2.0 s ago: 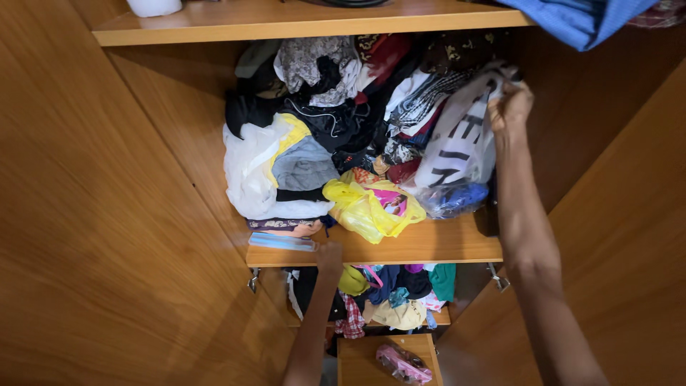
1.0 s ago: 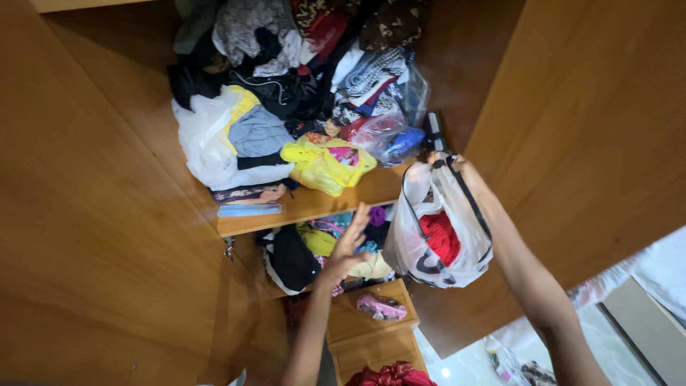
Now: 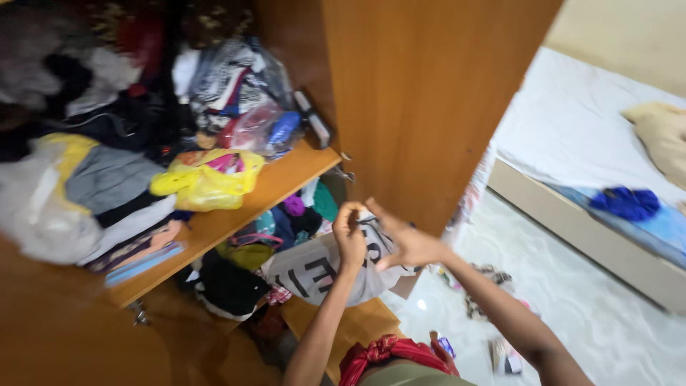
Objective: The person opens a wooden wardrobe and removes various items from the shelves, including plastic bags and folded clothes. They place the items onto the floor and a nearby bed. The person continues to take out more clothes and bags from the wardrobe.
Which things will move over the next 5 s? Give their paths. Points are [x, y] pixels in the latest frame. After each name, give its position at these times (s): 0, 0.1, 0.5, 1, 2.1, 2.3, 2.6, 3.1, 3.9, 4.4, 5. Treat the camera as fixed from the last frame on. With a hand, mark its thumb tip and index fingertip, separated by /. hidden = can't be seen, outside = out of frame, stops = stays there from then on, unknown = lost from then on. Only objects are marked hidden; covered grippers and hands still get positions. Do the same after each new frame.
white SHEIN drawstring bag: [330, 268] [347, 266] [491, 276] [499, 289] hidden hidden hidden hidden hidden hidden hidden
clear zip bag with colourful items: [264, 131] [264, 131] [264, 131] [264, 131] [264, 131] [260, 130] [262, 131] [288, 122] [246, 245] [210, 301] [176, 325]
left hand: [361, 213]/[364, 210] [384, 215]/[388, 214] [348, 203]/[349, 201] [343, 220]/[348, 218] [264, 239]/[246, 209] [255, 239]/[245, 208] [250, 236]/[242, 209] [252, 235]/[246, 211] [190, 252]/[208, 247] [164, 285]/[172, 282] [127, 319]/[134, 325]
right hand: [382, 252]/[380, 219] [385, 255]/[396, 244] [480, 244]/[479, 235] [546, 209]/[539, 201] [300, 163]/[296, 156] [273, 164]/[260, 142] [268, 140]/[258, 126] [311, 122]/[307, 111] [279, 237]/[247, 242] [223, 260]/[190, 278] outside

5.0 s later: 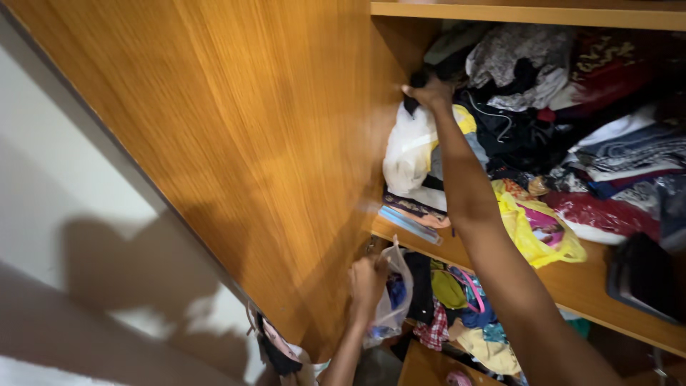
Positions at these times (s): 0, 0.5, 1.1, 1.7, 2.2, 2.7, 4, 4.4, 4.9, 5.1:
clear zip bag with colourful items: [390, 295] [395, 294] [427, 308] outside [459, 379] outside outside outside outside outside
small black cloth: [420, 88] [491, 56] [537, 228] [443, 364] outside outside outside outside outside outside
left hand: [385, 259]/[381, 265] [394, 256]/[391, 262] [432, 265]/[432, 272] [483, 347]/[480, 342] [504, 342]/[510, 346] [572, 363]/[585, 369] outside outside outside outside
right hand: [409, 90]/[432, 66] [517, 50]/[514, 51] [580, 224]/[565, 214] [475, 328]/[469, 332] [508, 363]/[509, 352] outside outside outside outside outside

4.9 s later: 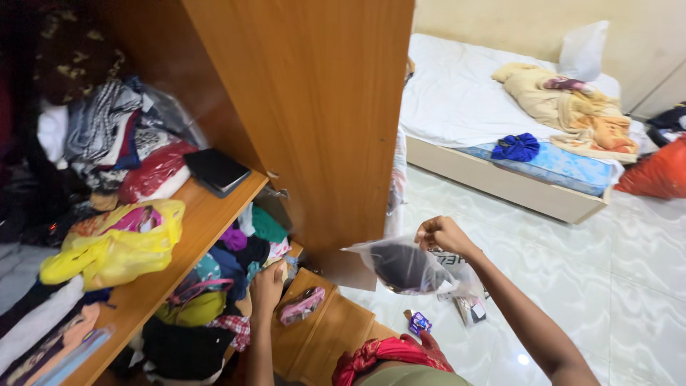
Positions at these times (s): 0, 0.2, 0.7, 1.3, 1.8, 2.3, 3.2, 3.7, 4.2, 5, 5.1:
clear zip bag with colourful items: [401, 265] [428, 249] [469, 170] [449, 218] stops
small black cloth: [399, 263] [425, 251] hidden hidden hidden hidden hidden hidden hidden hidden hidden
brown patterned cloth with red and cream motifs: [77, 59] [77, 59] [77, 59] [77, 59] [77, 59] [77, 59] [71, 55] [69, 65] [176, 157] [297, 256] [284, 267]
left hand: [280, 269]/[281, 260] [288, 264]/[289, 256] [285, 270]/[287, 262] [188, 287]/[142, 282] [179, 301]/[147, 292] [182, 304]/[151, 292] [183, 299]/[155, 289] [184, 300]/[158, 291] [183, 299]/[161, 286] [282, 287]/[264, 275] [279, 294]/[266, 284]
right hand: [423, 232]/[420, 238] [452, 205]/[447, 207] [507, 140]/[500, 139] [374, 165]/[360, 164] [221, 234]/[214, 218] [198, 231]/[193, 213] outside [29, 93]/[44, 86] [183, 91]/[161, 102] [300, 128]/[291, 96] [315, 161]/[300, 144]

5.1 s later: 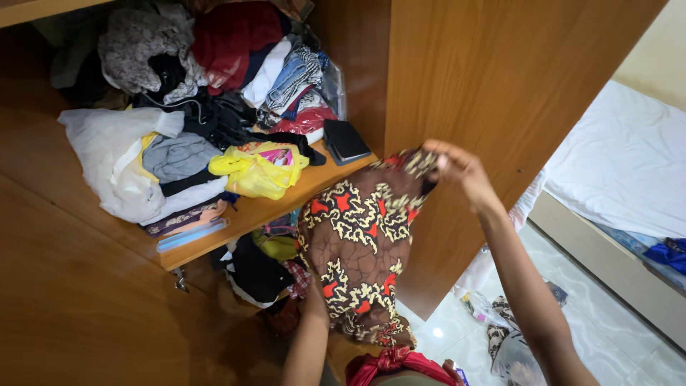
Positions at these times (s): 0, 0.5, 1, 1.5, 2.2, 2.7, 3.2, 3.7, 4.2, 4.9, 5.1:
brown patterned cloth with red and cream motifs: [359, 247] [408, 297] outside outside stops
navy blue garment: hidden hidden hidden hidden [265, 43] [265, 43] [265, 43] [265, 43] [265, 43] [323, 183] [313, 165]
orange and grey striped garment: outside outside outside outside outside outside [284, 9] [263, 91] [250, 151] [264, 119] [250, 109]
left hand: [341, 269]/[333, 255] [397, 274]/[401, 266] [385, 251]/[388, 247] [329, 234]/[323, 221] [279, 218]/[271, 221] [259, 65]/[248, 58] [261, 30]/[246, 11] [264, 105]/[252, 92] [262, 209]/[263, 199] [288, 164]/[293, 161] [278, 158]/[278, 161]
right hand: [436, 165]/[429, 146] [442, 309]/[434, 297] outside [503, 158]/[494, 152] [326, 173]/[326, 171] [324, 171]/[327, 171] [327, 167]/[331, 168] [326, 173]/[329, 171] [324, 187]/[331, 183] [316, 168]/[318, 168] [353, 121]/[336, 128]

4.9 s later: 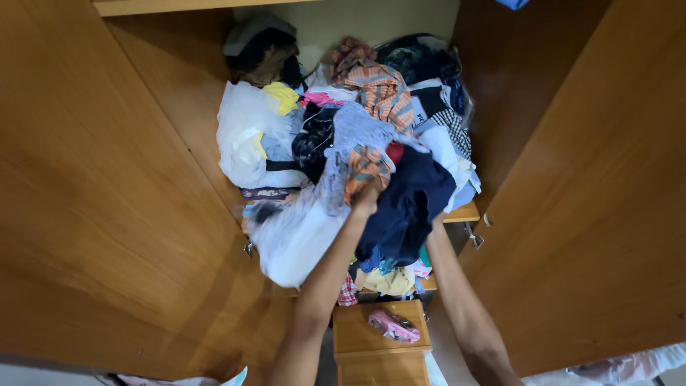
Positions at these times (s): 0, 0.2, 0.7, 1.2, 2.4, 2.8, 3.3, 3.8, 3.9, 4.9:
navy blue garment: [409, 206] [405, 184] [383, 183] [390, 189] outside outside outside hidden hidden hidden
orange and grey striped garment: [375, 123] [366, 111] [372, 100] [365, 88] [394, 102] [394, 104] [389, 98] [384, 102] [379, 96] [376, 101]
light blue floral garment: [356, 134] [356, 134] [356, 134] [356, 134] [356, 134] [356, 134] [356, 134] [356, 134] [356, 134] [372, 156]
left hand: [379, 172]/[385, 170] [373, 163]/[372, 166] [368, 159]/[376, 164] [354, 150]/[372, 156] [347, 172]/[352, 165] [357, 167]/[359, 162] [342, 173]/[342, 165] [343, 181]/[343, 174] [344, 182]/[344, 174] [342, 198]/[306, 170]
right hand: [405, 185]/[405, 185] [463, 154]/[441, 152] [396, 160]/[408, 136] [431, 157]/[428, 167] outside outside outside [404, 194]/[402, 173] [377, 194]/[377, 163] [407, 136]/[393, 138]

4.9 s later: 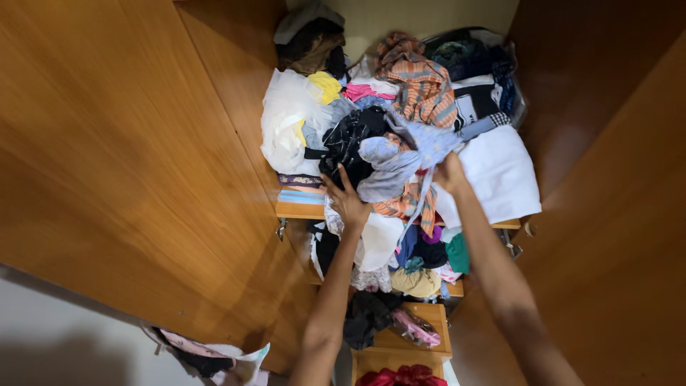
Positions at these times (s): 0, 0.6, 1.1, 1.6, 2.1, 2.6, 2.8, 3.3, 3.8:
orange and grey striped garment: [418, 102] [423, 169] [384, 181] [360, 230] [367, 266] [440, 340] outside hidden hidden
light blue floral garment: [407, 159] [561, 223] [465, 251] [416, 217] [451, 325] outside outside outside hidden
left hand: [373, 198]/[340, 167] [390, 198]/[395, 196] [333, 201]/[351, 191] [322, 261]/[338, 254] [356, 272]/[368, 270] [459, 267]/[464, 269] [463, 256]/[468, 256] [502, 282]/[508, 279] [418, 264]/[424, 261]
right hand: [448, 142]/[432, 142] [592, 170]/[560, 162] [469, 222]/[455, 214] [398, 214]/[391, 202] [464, 302]/[446, 292] [509, 357]/[500, 340] outside outside [672, 283]/[676, 265]

